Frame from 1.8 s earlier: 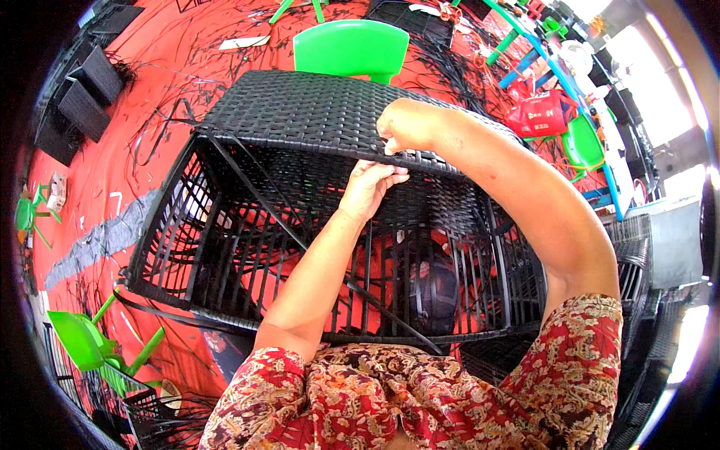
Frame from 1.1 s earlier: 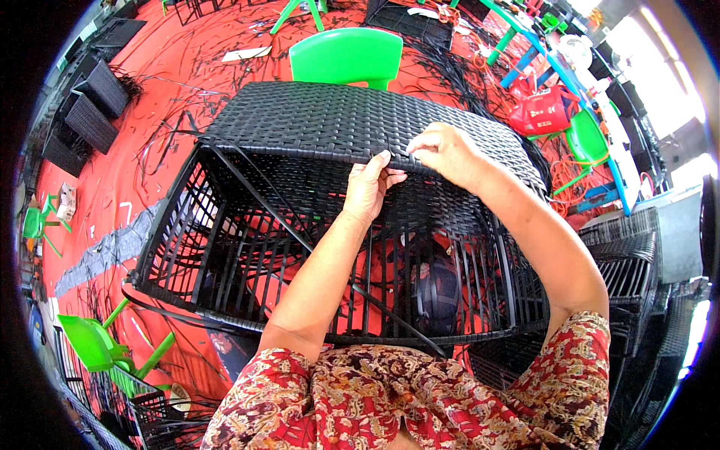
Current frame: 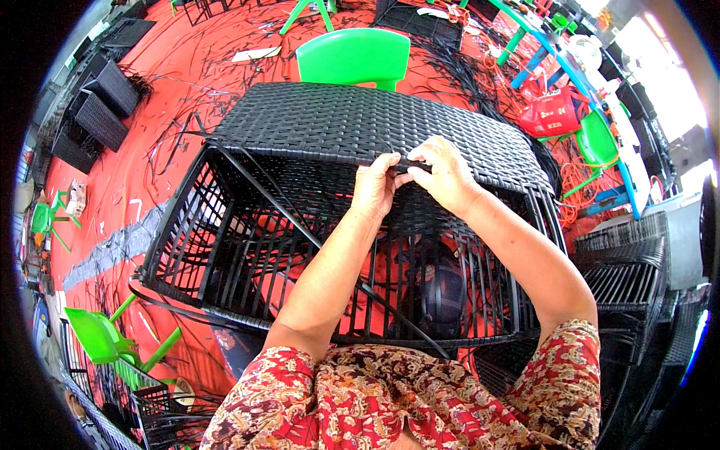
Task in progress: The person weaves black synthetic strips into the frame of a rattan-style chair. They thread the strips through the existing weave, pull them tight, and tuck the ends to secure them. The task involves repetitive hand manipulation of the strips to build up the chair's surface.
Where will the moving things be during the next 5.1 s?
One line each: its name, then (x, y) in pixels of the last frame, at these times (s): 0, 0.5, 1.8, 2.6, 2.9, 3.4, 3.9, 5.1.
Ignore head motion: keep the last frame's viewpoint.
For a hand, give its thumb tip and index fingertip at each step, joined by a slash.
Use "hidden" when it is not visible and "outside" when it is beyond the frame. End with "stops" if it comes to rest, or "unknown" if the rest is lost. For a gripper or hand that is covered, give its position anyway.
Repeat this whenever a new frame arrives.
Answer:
black synthetic rattan strip: (405, 164) (396, 168) hidden (220, 129) (223, 124) (344, 142) (372, 143) (446, 168)
left hand: (395, 155)/(395, 151) (392, 154)/(395, 154) (372, 166)/(376, 166) (213, 130)/(217, 129) (217, 126)/(219, 115) (217, 127)/(221, 109) (207, 125)/(211, 112) (223, 134)/(220, 135)
right hand: (414, 169)/(416, 160) (407, 170)/(411, 165) (515, 179)/(508, 154) (501, 171)/(500, 177) (502, 171)/(501, 177) (505, 169)/(508, 175) (574, 163)/(579, 171) (631, 213)/(623, 222)

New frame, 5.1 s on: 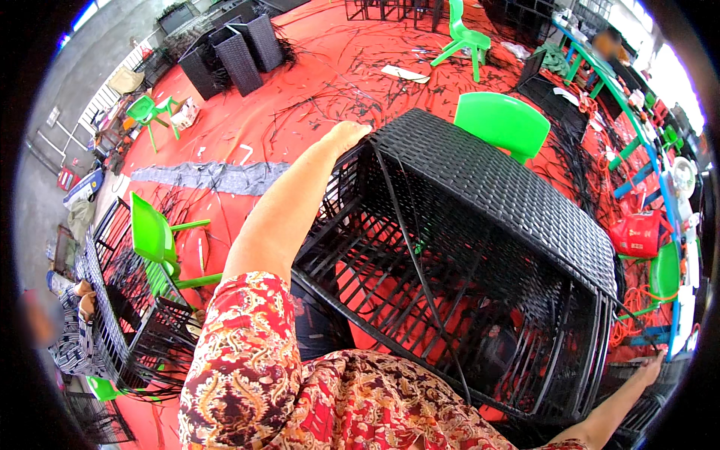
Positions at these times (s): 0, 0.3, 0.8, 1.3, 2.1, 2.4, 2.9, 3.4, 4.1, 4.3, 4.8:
black synthetic rattan strip: (540, 250) (563, 261) (605, 295) (652, 346) (536, 319) (584, 199) (600, 170) (506, 141) (510, 140) (508, 134) (509, 129)
black woven rattan chair frame: (452, 256) (451, 257) (465, 263) (486, 277) (481, 275) (481, 275) (474, 264) (474, 257) (470, 254) stops
left hand: (368, 136)/(363, 135) (372, 139)/(371, 142) (375, 154)/(380, 130) (467, 157)/(481, 138) (500, 399)/(493, 393) (502, 403)/(518, 409) (530, 237)/(531, 236) (518, 219)/(526, 226) (516, 221)/(530, 227) stops

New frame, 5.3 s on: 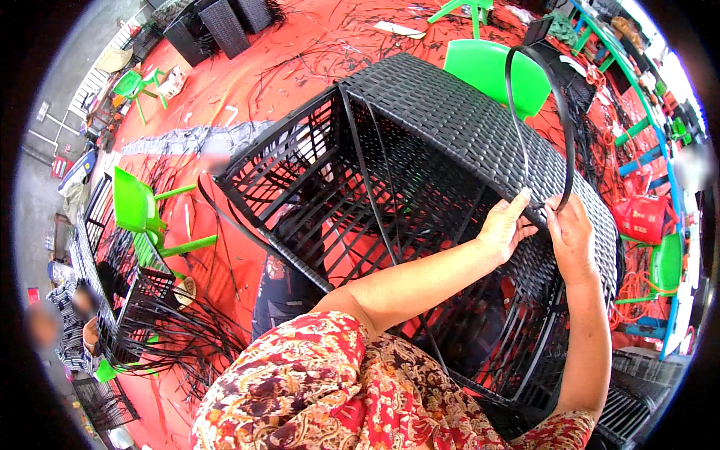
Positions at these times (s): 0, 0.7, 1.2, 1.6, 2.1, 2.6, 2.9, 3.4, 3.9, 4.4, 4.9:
black synthetic rattan strip: (518, 51) (505, 96) (446, 105) (457, 109) (466, 119) (475, 110) (469, 124) (477, 141) (467, 139) (470, 139) hidden
black woven rattan chair frame: (416, 219) (453, 217) (453, 218) (415, 215) (413, 216) (448, 219) (454, 222) (463, 228) (462, 227) (468, 230) (488, 260)
left hand: (522, 189)/(531, 197) (521, 190)/(522, 195) (523, 189)/(529, 197) (530, 195)/(538, 202) (532, 192)/(541, 198) (521, 189)/(536, 195) (526, 197)/(531, 200) (543, 221)/(545, 217) (542, 220)/(545, 218) (543, 219)/(544, 215) (527, 203)/(529, 203)
right hand: (550, 211)/(551, 201) (533, 205)/(533, 194) (559, 218)/(552, 215) (550, 232)/(550, 215) (553, 220)/(552, 210) (560, 220)/(565, 224) (554, 229)/(557, 219) (575, 220)/(577, 217) (562, 217)/(561, 214) (558, 222)/(556, 211) (539, 234)/(541, 230)

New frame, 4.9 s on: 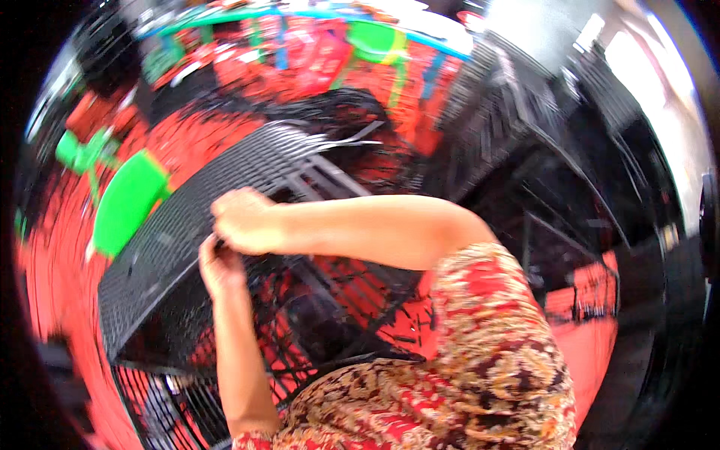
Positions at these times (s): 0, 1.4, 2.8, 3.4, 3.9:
black synthetic rattan strip: hidden (141, 284) (150, 285) (150, 266) (145, 280)
black woven rattan chair frame: (253, 287) (230, 298) (224, 306) (275, 273) (239, 292)
left hand: (211, 235)/(213, 232) (223, 223)/(224, 223) (235, 216)/(236, 209) (224, 218)/(232, 206) (239, 212)/(239, 205)
right hand: (233, 236)/(235, 229) (251, 211)/(246, 204) (243, 201)/(239, 200) (211, 223)/(216, 216) (268, 182)/(260, 188)

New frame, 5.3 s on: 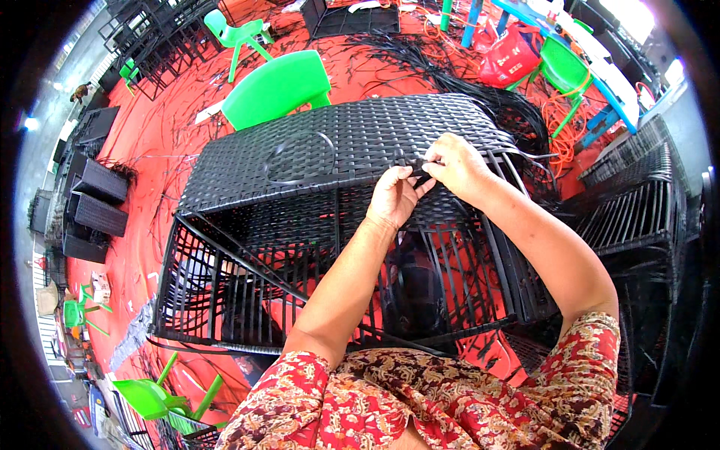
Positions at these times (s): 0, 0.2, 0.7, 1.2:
left hand: (409, 167)/(414, 160) (412, 170)/(416, 167) (423, 174)/(425, 171) (435, 163)/(437, 154)
right hand: (429, 165)/(432, 162) (443, 154)/(448, 156) (456, 160)/(453, 152) (445, 142)/(443, 139)

